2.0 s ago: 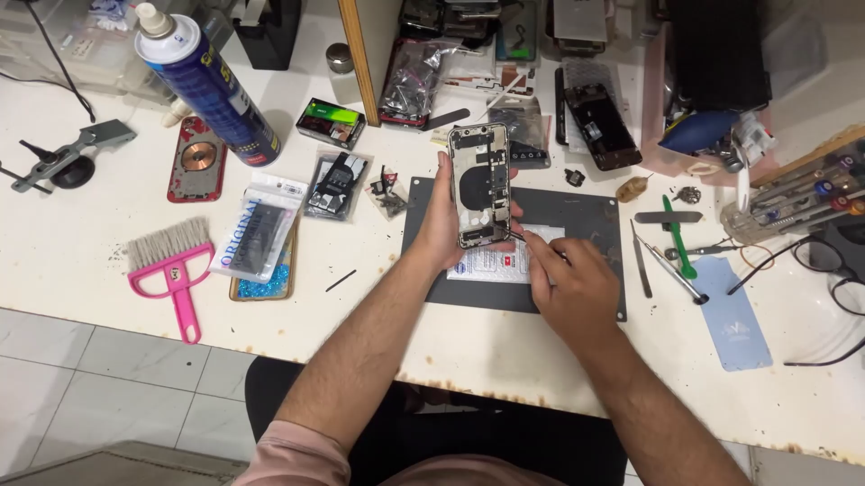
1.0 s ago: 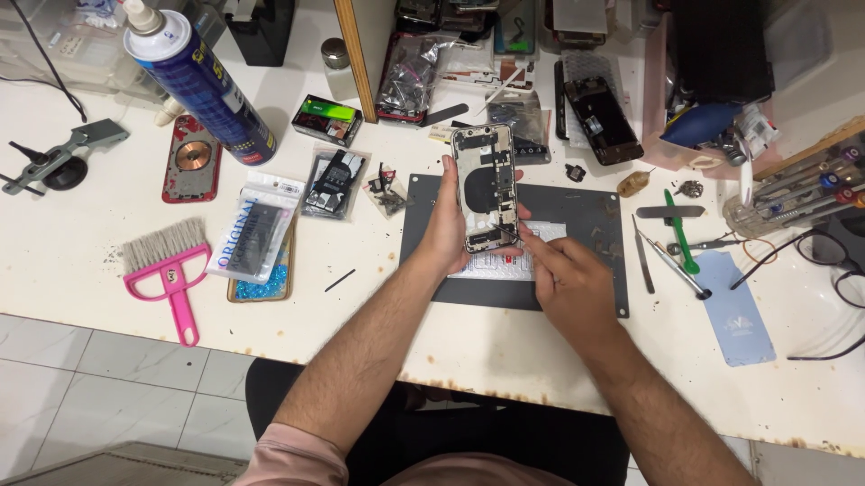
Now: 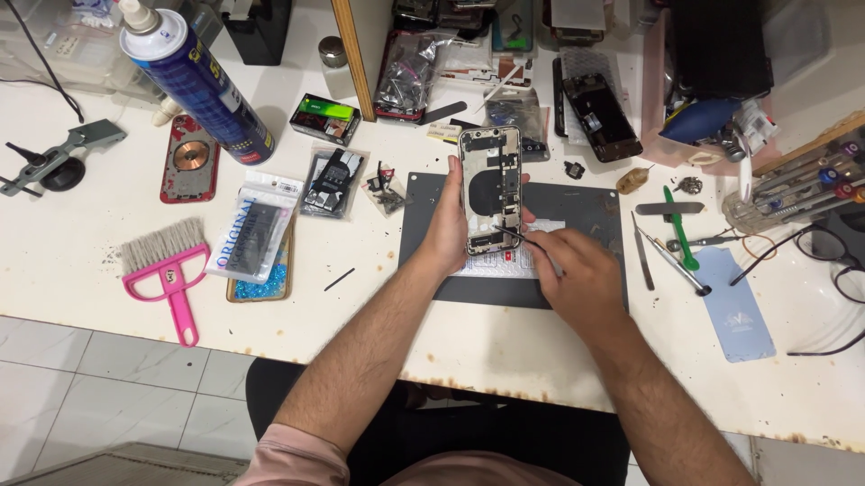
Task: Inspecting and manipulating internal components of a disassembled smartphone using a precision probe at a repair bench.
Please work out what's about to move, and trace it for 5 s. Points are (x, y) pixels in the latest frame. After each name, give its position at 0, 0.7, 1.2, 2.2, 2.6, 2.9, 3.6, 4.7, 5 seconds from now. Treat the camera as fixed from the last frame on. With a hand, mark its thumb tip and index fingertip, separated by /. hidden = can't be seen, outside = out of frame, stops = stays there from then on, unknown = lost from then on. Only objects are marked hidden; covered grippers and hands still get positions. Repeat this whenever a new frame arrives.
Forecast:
thin black precision probe: (528, 240) (529, 238) (529, 240) (537, 244) (538, 248) (535, 243) (537, 245) (540, 253) (539, 243)
left hand: (452, 159)/(527, 178) (467, 167)/(523, 177) (467, 169)/(520, 176) (465, 164)/(532, 186) (476, 170)/(515, 178) (471, 169)/(525, 181) (469, 171)/(535, 190) (469, 173)/(514, 181) (469, 164)/(520, 175)
right hand: (531, 245)/(527, 234) (532, 246)/(531, 236) (532, 245)/(529, 238) (535, 245)/(532, 236) (533, 249)/(525, 238) (535, 243)/(531, 238) (528, 252)/(531, 239) (530, 263)/(528, 246) (534, 241)/(531, 233)

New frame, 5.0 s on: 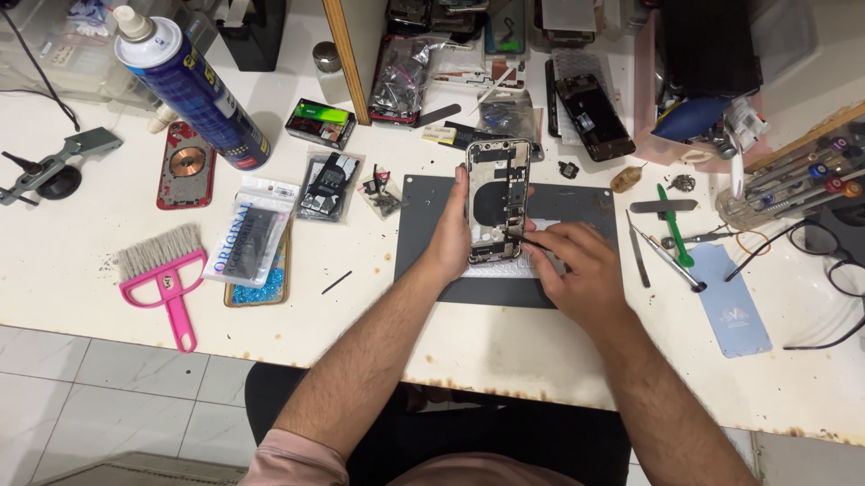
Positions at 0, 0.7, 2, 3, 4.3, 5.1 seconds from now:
thin black precision probe: (534, 243) (531, 251) (567, 256) (665, 291) (552, 243) (543, 252)
left hand: (464, 165)/(515, 175) (461, 167)/(522, 183) (461, 169)/(515, 185) (459, 168)/(527, 194) (465, 170)/(517, 179) (459, 170)/(518, 183)
right hand: (529, 241)/(526, 233) (524, 249)/(518, 242) (544, 242)/(541, 232) (661, 296)/(640, 278) (542, 254)/(525, 241) (533, 260)/(514, 252)

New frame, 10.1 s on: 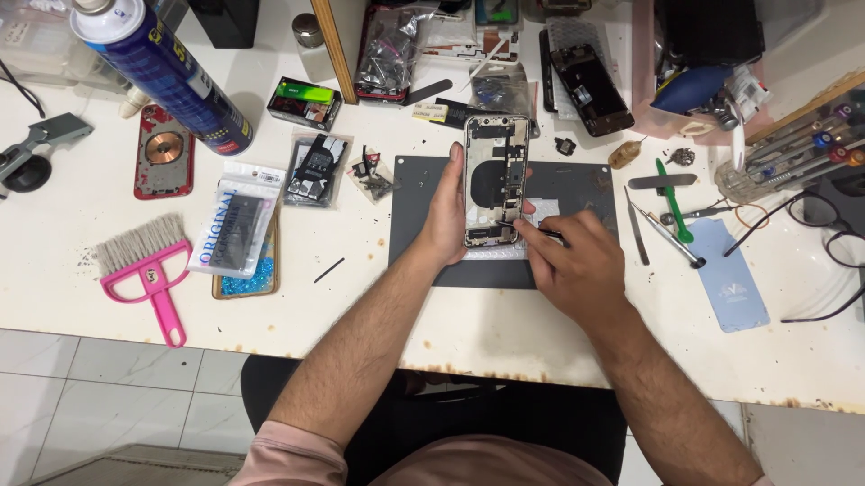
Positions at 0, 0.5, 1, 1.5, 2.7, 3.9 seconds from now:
thin black precision probe: (545, 232) (538, 229) (542, 242) (541, 243) (544, 231) (526, 222)
left hand: (462, 150)/(510, 154) (468, 156)/(525, 165) (468, 156)/(525, 168) (467, 158)/(526, 171) (469, 161)/(533, 173) (467, 149)/(531, 162)
right hand: (535, 238)/(516, 221) (535, 235)/(516, 225) (530, 238)/(524, 229) (529, 244)/(528, 237) (536, 235)/(531, 226) (532, 229)/(530, 220)

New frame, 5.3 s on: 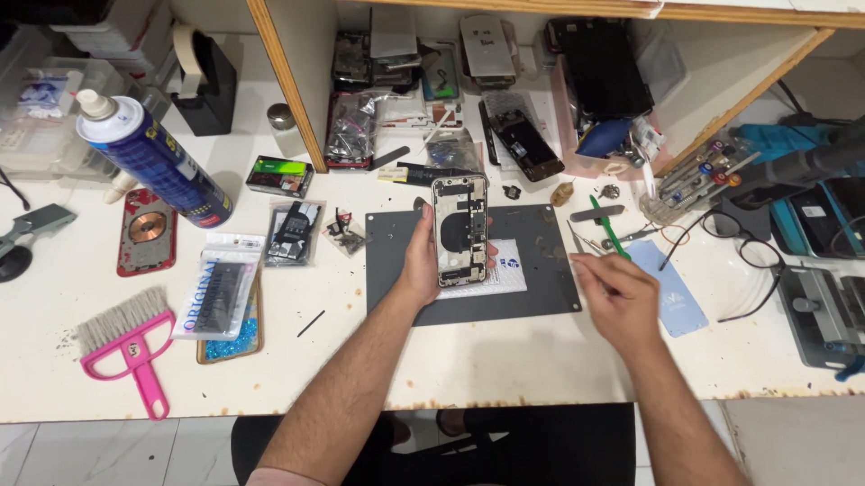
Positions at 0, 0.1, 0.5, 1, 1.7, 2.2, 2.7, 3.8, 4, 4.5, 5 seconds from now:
thin black precision probe: (592, 267) (620, 277) (652, 297) (633, 292) (508, 257) (566, 271) (635, 278) (643, 298) (621, 275) (496, 260) (497, 257)
left hand: (429, 211)/(488, 222) (426, 210)/(488, 223) (426, 209)/(489, 222) (426, 210)/(486, 221) (428, 210)/(482, 212) (422, 208)/(483, 216) (426, 207)/(487, 222) (423, 207)/(489, 225) (421, 205)/(491, 223) (424, 197)/(476, 207) (432, 200)/(478, 205)
right hand: (574, 266)/(570, 259) (598, 270)/(594, 262) (633, 281)/(630, 272) (629, 295)/(617, 283) (497, 253)/(492, 249) (539, 258)/(534, 257) (603, 273)/(602, 266) (635, 300)/(625, 294) (611, 286)/(607, 264) (486, 254)/(482, 244) (485, 265)/(476, 256)

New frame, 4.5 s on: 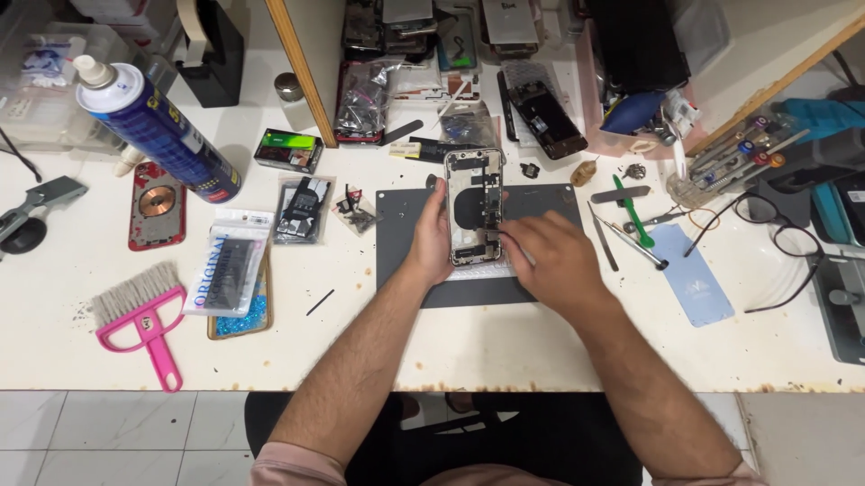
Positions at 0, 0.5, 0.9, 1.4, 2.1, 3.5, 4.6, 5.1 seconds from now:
thin black precision probe: (515, 243) (516, 239) (513, 239) (494, 244) (498, 245) (490, 244) stops
right hand: (504, 236)/(500, 225) (502, 247)/(493, 238) (506, 249)/(493, 242) (495, 247)/(489, 238) (496, 252)/(490, 240) (496, 252)/(495, 243) (492, 256)/(488, 242) (496, 249)/(491, 245)

